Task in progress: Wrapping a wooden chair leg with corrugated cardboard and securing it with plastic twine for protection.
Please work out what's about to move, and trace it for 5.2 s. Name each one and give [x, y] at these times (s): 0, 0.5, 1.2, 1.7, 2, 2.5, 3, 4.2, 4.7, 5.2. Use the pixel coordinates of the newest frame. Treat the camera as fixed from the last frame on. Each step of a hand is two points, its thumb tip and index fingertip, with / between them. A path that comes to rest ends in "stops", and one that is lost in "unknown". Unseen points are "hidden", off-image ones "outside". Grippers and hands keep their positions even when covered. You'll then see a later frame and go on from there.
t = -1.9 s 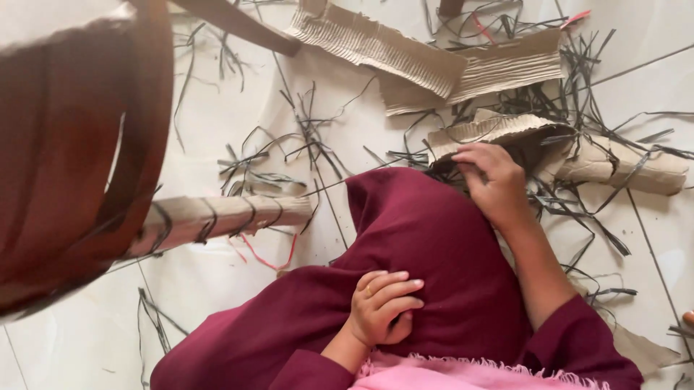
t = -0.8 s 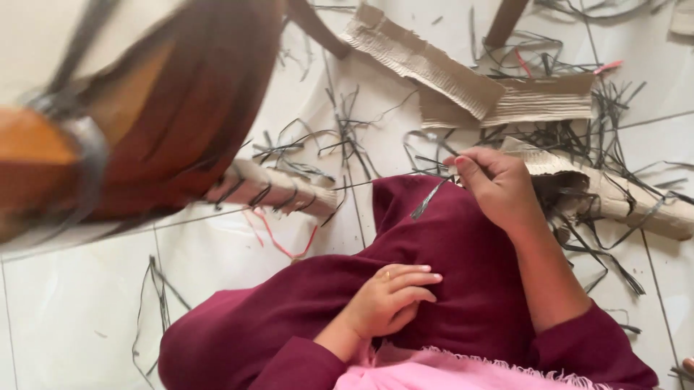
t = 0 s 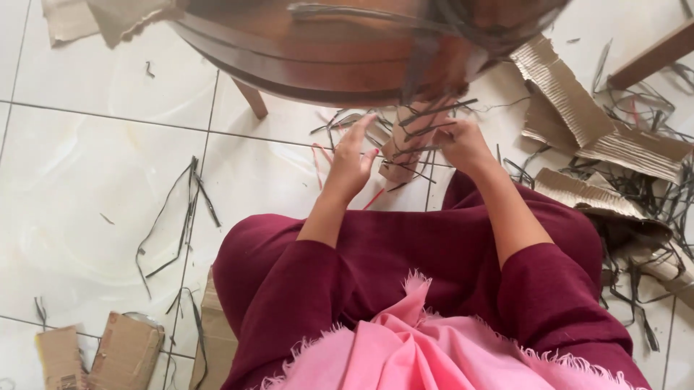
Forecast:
dark plastic twine strand: [418, 152] [405, 163] [399, 162] [395, 183] [396, 179] [399, 171] [399, 173] [397, 173] [402, 170] [401, 165]
left hand: [375, 150]/[375, 114] [378, 154]/[387, 148] [389, 175]/[386, 169] [408, 185]/[398, 183] [402, 183]/[398, 177] [396, 185]/[392, 178] [400, 172]/[397, 174] [390, 187]/[391, 183] [375, 167]/[382, 170] [376, 161]/[370, 170]
right hand: [442, 137]/[433, 145] [422, 148]/[417, 161] [413, 174]/[413, 177] [400, 205]/[392, 204] [404, 206]/[398, 210] [409, 178]/[412, 179] [402, 195]/[404, 195] [401, 196]/[405, 192] [424, 197]/[421, 189] [434, 176]/[428, 175]

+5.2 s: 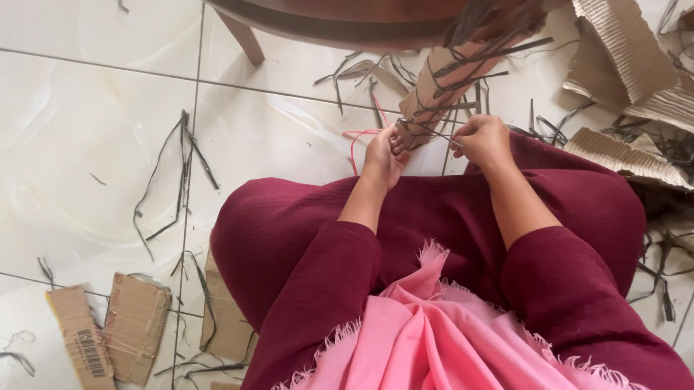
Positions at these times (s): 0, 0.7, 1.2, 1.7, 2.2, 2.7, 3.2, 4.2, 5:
left hand: [394, 126]/[388, 137] [395, 128]/[398, 131] [409, 129]/[409, 129] [402, 122]/[404, 119] [405, 125]/[402, 126] [413, 139]/[413, 129] [420, 137]/[410, 128] [410, 140]/[404, 143] [411, 138]/[410, 138]
right hand: [460, 143]/[453, 141] [419, 162]/[405, 157] [453, 162]/[439, 161] [448, 153]/[441, 155] [447, 164]/[434, 159] [447, 165]/[432, 168] [416, 172]/[404, 167] [415, 140]/[415, 133] [421, 141]/[434, 133]

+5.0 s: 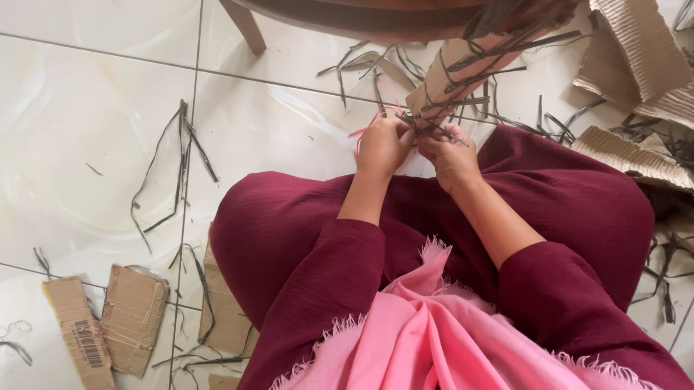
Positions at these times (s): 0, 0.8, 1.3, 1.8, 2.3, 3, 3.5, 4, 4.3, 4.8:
wooden chair: [390, 15] [390, 15] [390, 15] outside outside outside [292, 2] outside [272, 24] [281, 42]
dark plastic twine strand: [421, 127] [419, 127] [413, 124] [434, 135] [402, 142] [300, 138] [284, 144] hidden hidden hidden
left hand: [412, 136]/[411, 136] [408, 139]/[405, 138] [397, 129]/[396, 127] [437, 157]/[417, 97] [405, 142]/[387, 122] [301, 146]/[280, 111] [322, 130]/[251, 136] [463, 160]/[455, 112] [461, 162]/[454, 141] [431, 142]/[430, 127]
right hand: [422, 139]/[435, 131] [419, 139]/[429, 128] [436, 132]/[449, 122] [438, 141]/[425, 126] [401, 163]/[386, 150] [326, 178]/[309, 163] [340, 179]/[327, 159] [475, 80]/[494, 40] [487, 52]/[507, 20] [484, 59]/[495, 46]

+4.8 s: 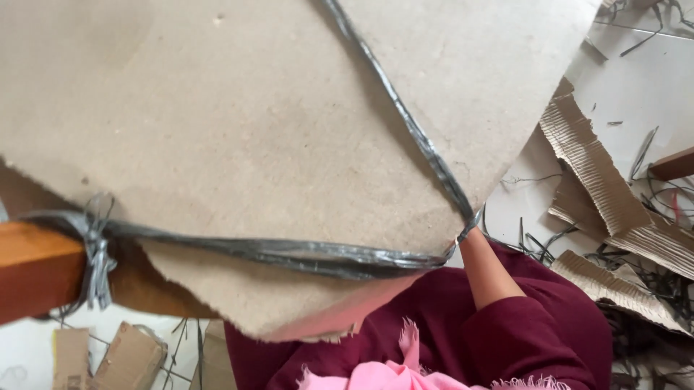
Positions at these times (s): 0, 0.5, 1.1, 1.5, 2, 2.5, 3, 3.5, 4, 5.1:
wooden chair: [282, 163] [340, 107] [382, 68] [365, 38] [368, 75] [377, 72] [351, 90] [367, 90] [399, 68] outside
left hand: [392, 250]/[394, 235] [289, 271]/[316, 260] [202, 214]/[241, 174] [162, 161]/[198, 115] [141, 169]/[151, 157] [211, 192]/[215, 175] [371, 209]/[355, 204] [378, 220]/[361, 205] [380, 224]/[365, 195] [467, 288]/[492, 262]
right hand: [446, 182]/[455, 173] [432, 220]/[448, 213] [405, 235]/[430, 231] [379, 244]/[395, 217] [364, 231]/[381, 208] [370, 240]/[382, 202] [459, 156]/[407, 96] [440, 169]/[418, 161] [456, 193]/[432, 161] [472, 294]/[484, 273]

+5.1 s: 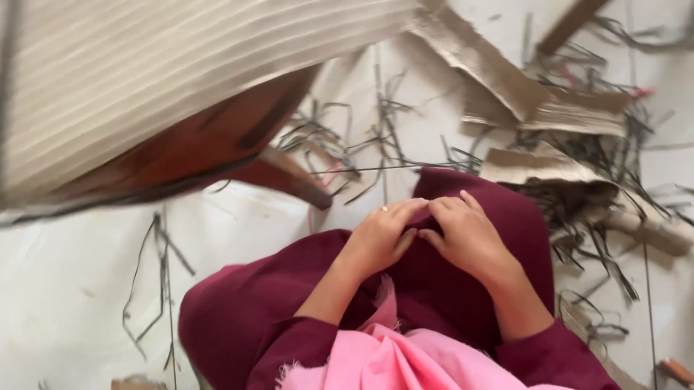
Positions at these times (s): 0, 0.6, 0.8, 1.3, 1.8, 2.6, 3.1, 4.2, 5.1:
curved corrugated cardboard piece: [537, 168] [537, 168] [531, 182] [583, 146] [430, 139] [284, 215] [242, 236] [258, 216] [233, 203]
grey-black plastic twine strand: hidden hidden hidden [576, 181] [502, 240] [320, 204] [356, 166] hidden [175, 245]
left hand: [412, 232]/[424, 200] [491, 263]/[504, 261] [490, 257]/[504, 257] [485, 263]/[500, 264] [357, 248]/[343, 200] [248, 217]/[229, 207] [237, 224]/[223, 225] [249, 193]/[253, 169] [229, 235]/[228, 234]
right hand: [426, 237]/[431, 214] [529, 209]/[537, 197] [550, 210]/[557, 172] [583, 186]/[588, 170] [446, 201]/[465, 184] [326, 183]/[322, 182] [368, 168]/[384, 158] [244, 215]/[251, 195] [239, 199]/[278, 180]

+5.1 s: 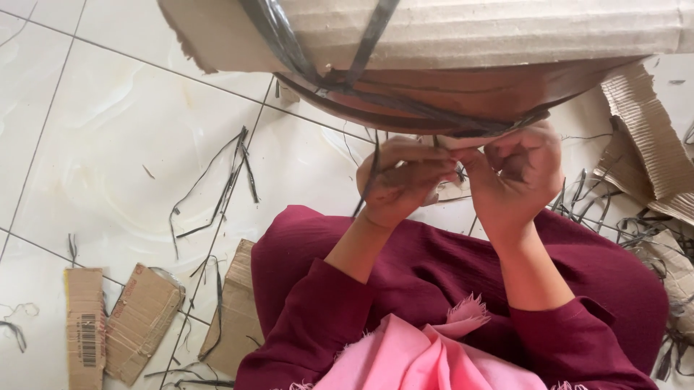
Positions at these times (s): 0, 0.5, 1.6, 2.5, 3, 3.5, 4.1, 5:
curved corrugated cardboard piece: [455, 146] [456, 142] [444, 143] [445, 142] [447, 142] [445, 143] [442, 140] [443, 147]
grey-black plastic twine strand: [374, 163] [499, 185] [490, 163] [493, 171] [488, 148] [491, 169] [481, 175] [478, 163]
left hand: [450, 173]/[447, 173] [473, 159]/[488, 155] [470, 166]/[465, 152] [471, 174]/[477, 169] [468, 175]/[473, 170] [472, 174]/[479, 169] [469, 175]/[481, 165] [457, 173]/[467, 175]
right hand: [456, 144]/[500, 142] [485, 151]/[498, 114] [485, 174]/[495, 173] [533, 154]/[525, 153] [487, 161]/[498, 143] [547, 165]/[547, 178] [456, 242]/[467, 237] [484, 170]/[486, 163]

